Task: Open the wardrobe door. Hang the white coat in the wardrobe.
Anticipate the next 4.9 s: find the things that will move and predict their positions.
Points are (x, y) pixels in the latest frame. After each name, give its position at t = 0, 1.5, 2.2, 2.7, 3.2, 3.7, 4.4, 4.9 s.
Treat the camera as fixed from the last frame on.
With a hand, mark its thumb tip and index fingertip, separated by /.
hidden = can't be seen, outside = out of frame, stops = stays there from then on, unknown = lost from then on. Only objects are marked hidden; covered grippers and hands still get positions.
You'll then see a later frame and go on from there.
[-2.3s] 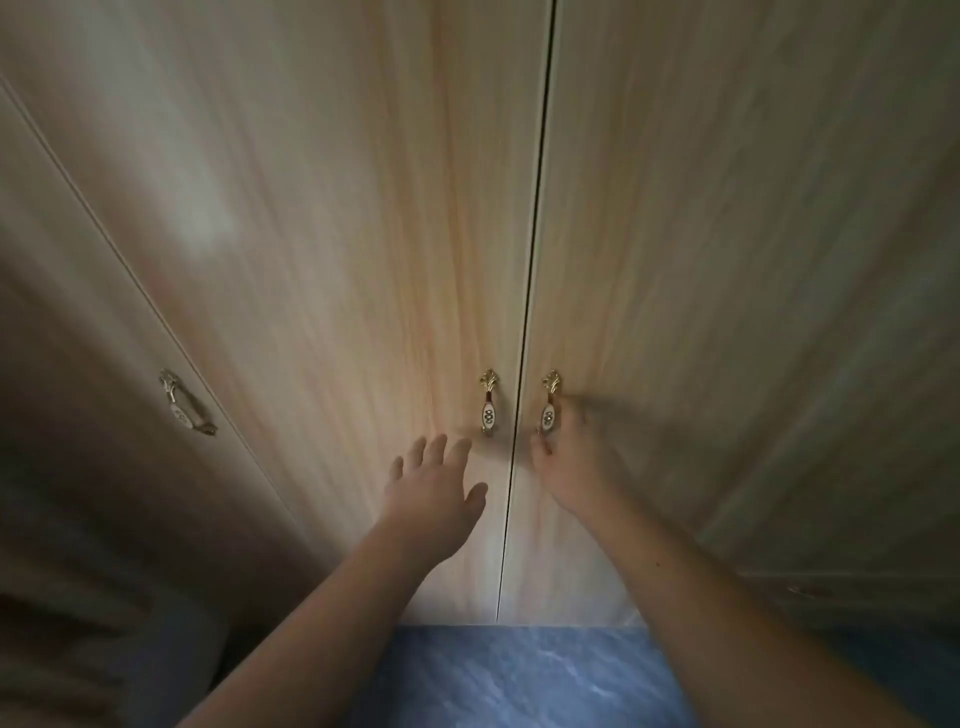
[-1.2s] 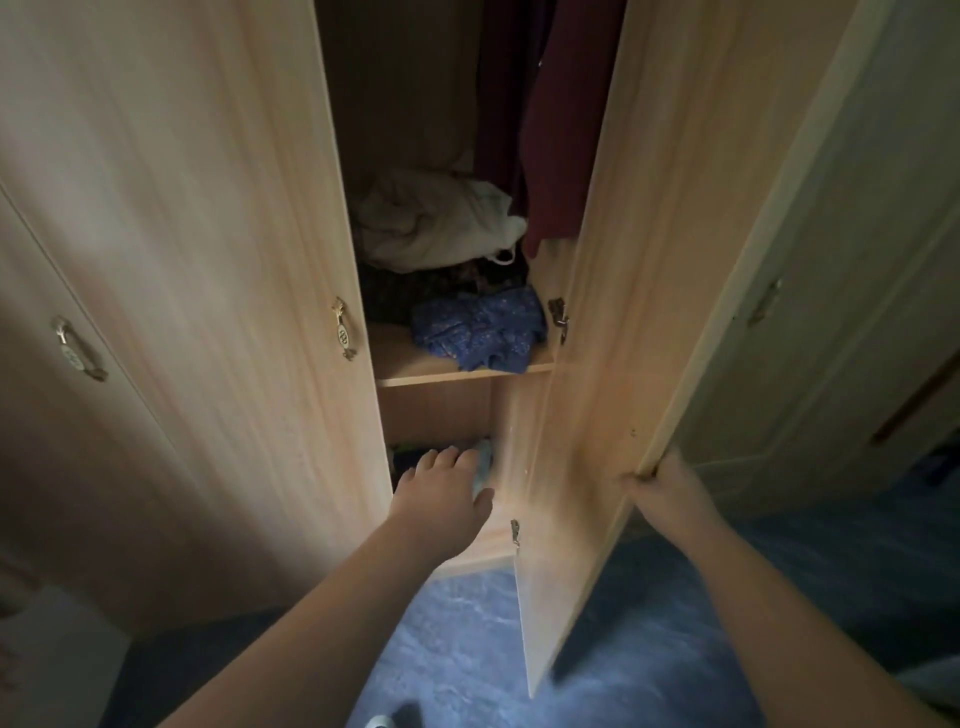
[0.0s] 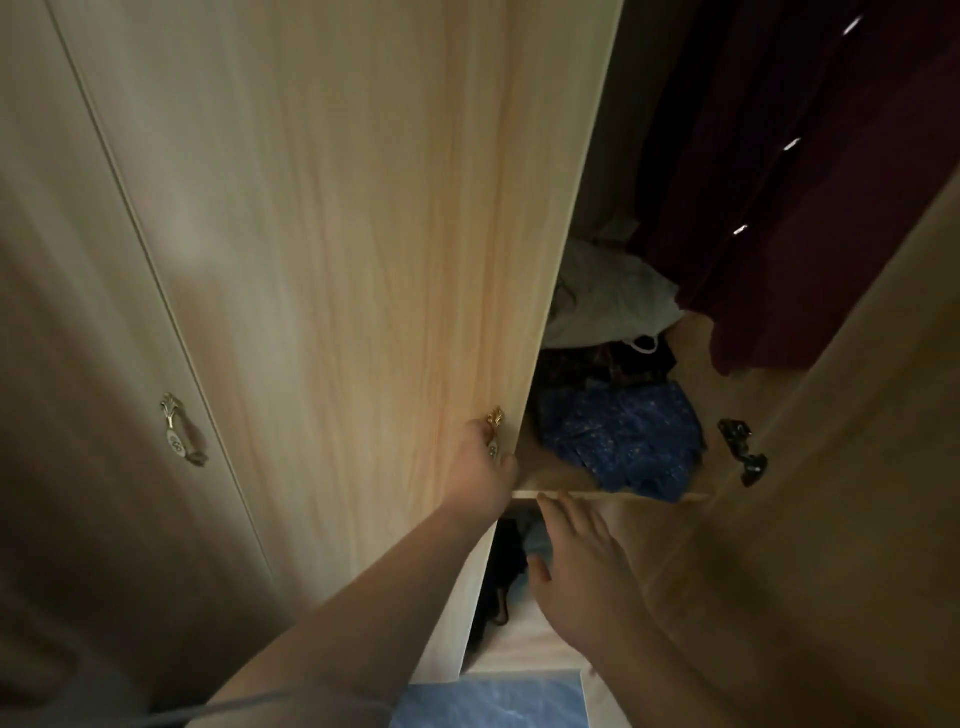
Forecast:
left wooden wardrobe door: (360, 330) outside stops
left hand: (507, 449)/(491, 427) outside unknown
right hand: (530, 550)/(541, 490) outside unknown

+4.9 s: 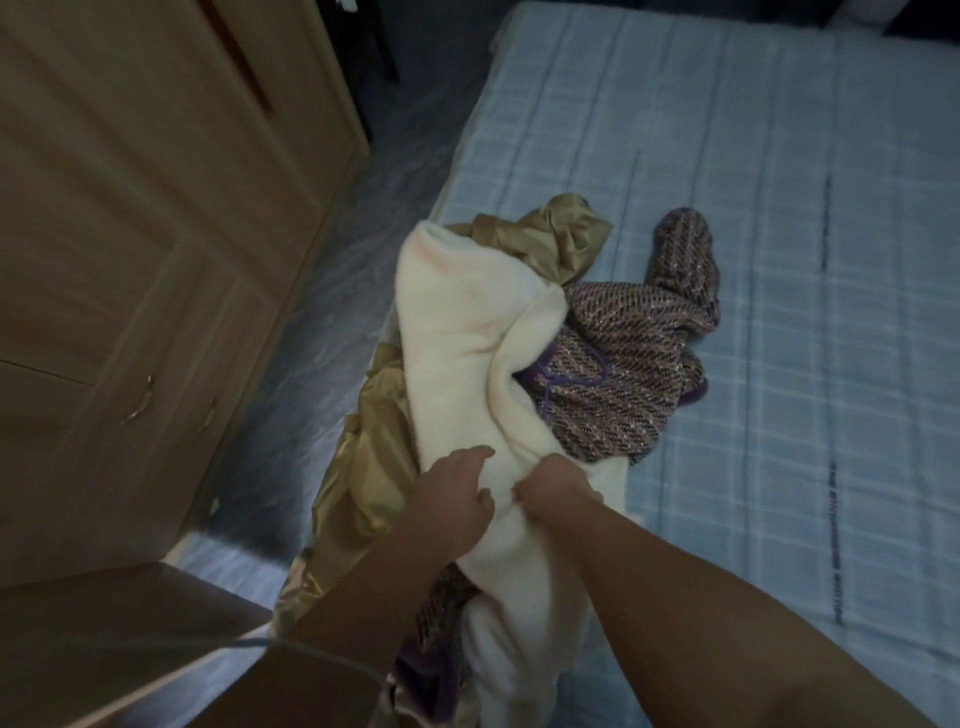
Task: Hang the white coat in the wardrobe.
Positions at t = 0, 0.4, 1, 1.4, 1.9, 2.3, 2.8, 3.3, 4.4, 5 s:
white coat on purple hanger: (495, 443) (519, 456) (636, 523) outside hidden hidden hidden hidden hidden hidden
left hand: (484, 490)/(488, 446) (504, 416)/(524, 347) (609, 404)/(618, 330) (712, 493)/(742, 445) unknown
right hand: (519, 489)/(532, 484) (557, 493)/(569, 478) (761, 565)/(745, 539) outside unknown

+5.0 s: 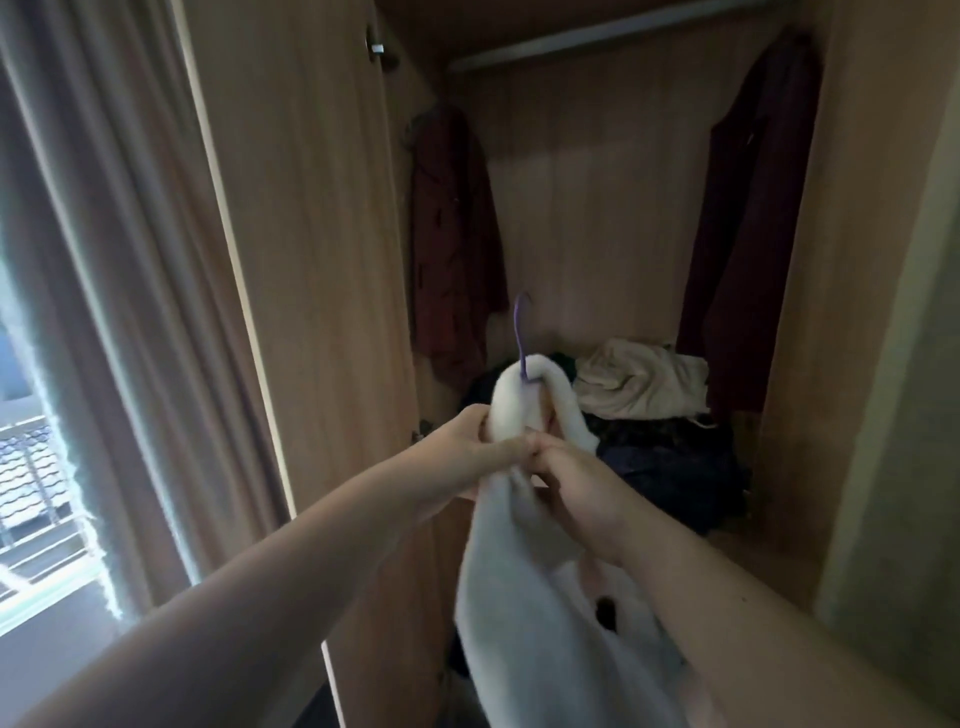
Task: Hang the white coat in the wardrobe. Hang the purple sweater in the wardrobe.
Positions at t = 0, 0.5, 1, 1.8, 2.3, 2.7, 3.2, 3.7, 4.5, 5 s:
white coat on purple hanger: (547, 578) (486, 509) (451, 385) (488, 274) (499, 212) (482, 181) (470, 194) (483, 222) (483, 222) hidden
left hand: (546, 441)/(532, 439) (449, 387)/(464, 345) (411, 313)/(405, 308) (456, 202)/(439, 204) (473, 135)/(456, 141) (457, 95)/(447, 101) (451, 107)/(446, 107) (504, 217)/(503, 196) (585, 472)/(599, 453) outside
right hand: (519, 455)/(488, 443) (614, 367)/(602, 341) (502, 291)/(514, 282) (539, 193)/(549, 189) (545, 153)/(547, 134) (530, 148)/(526, 123) (509, 152)/(506, 126) (539, 225)/(538, 204) (612, 496)/(641, 477) outside

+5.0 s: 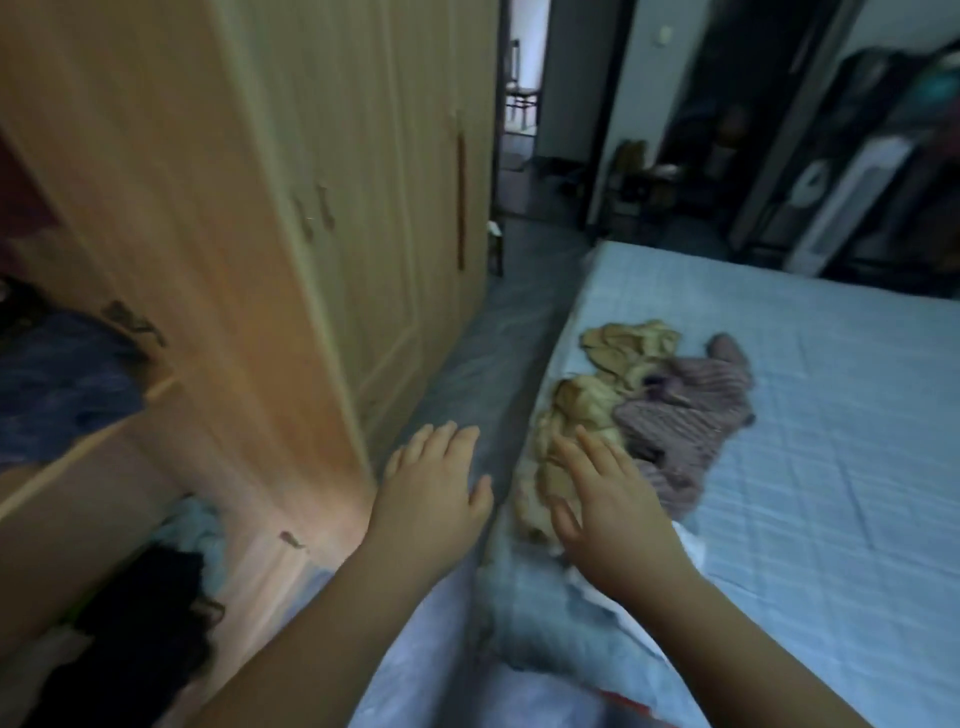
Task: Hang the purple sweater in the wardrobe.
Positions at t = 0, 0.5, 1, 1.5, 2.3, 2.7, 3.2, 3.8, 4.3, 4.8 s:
purple knit sweater on pink hanger: (682, 417) (682, 417) (682, 417) (682, 417) (686, 407) (684, 409) (687, 412) (697, 399) (716, 346) (738, 314)
left hand: (485, 472)/(473, 419) (791, 515)/(782, 500) (737, 425)/(721, 411) (680, 378)/(669, 373) (648, 406)/(633, 404) (647, 411)/(628, 415) (655, 413)/(630, 413) (663, 396)/(657, 397) (681, 331)/(678, 326) (697, 277)/(695, 270)
right hand: (556, 502)/(558, 441) (869, 545)/(873, 489) (810, 443)/(812, 406) (735, 391)/(733, 372) (680, 406)/(677, 396) (677, 421)/(671, 414) (681, 436)/(671, 422) (694, 437)/(683, 420) (745, 337)/(743, 306) (800, 280)/(806, 275)

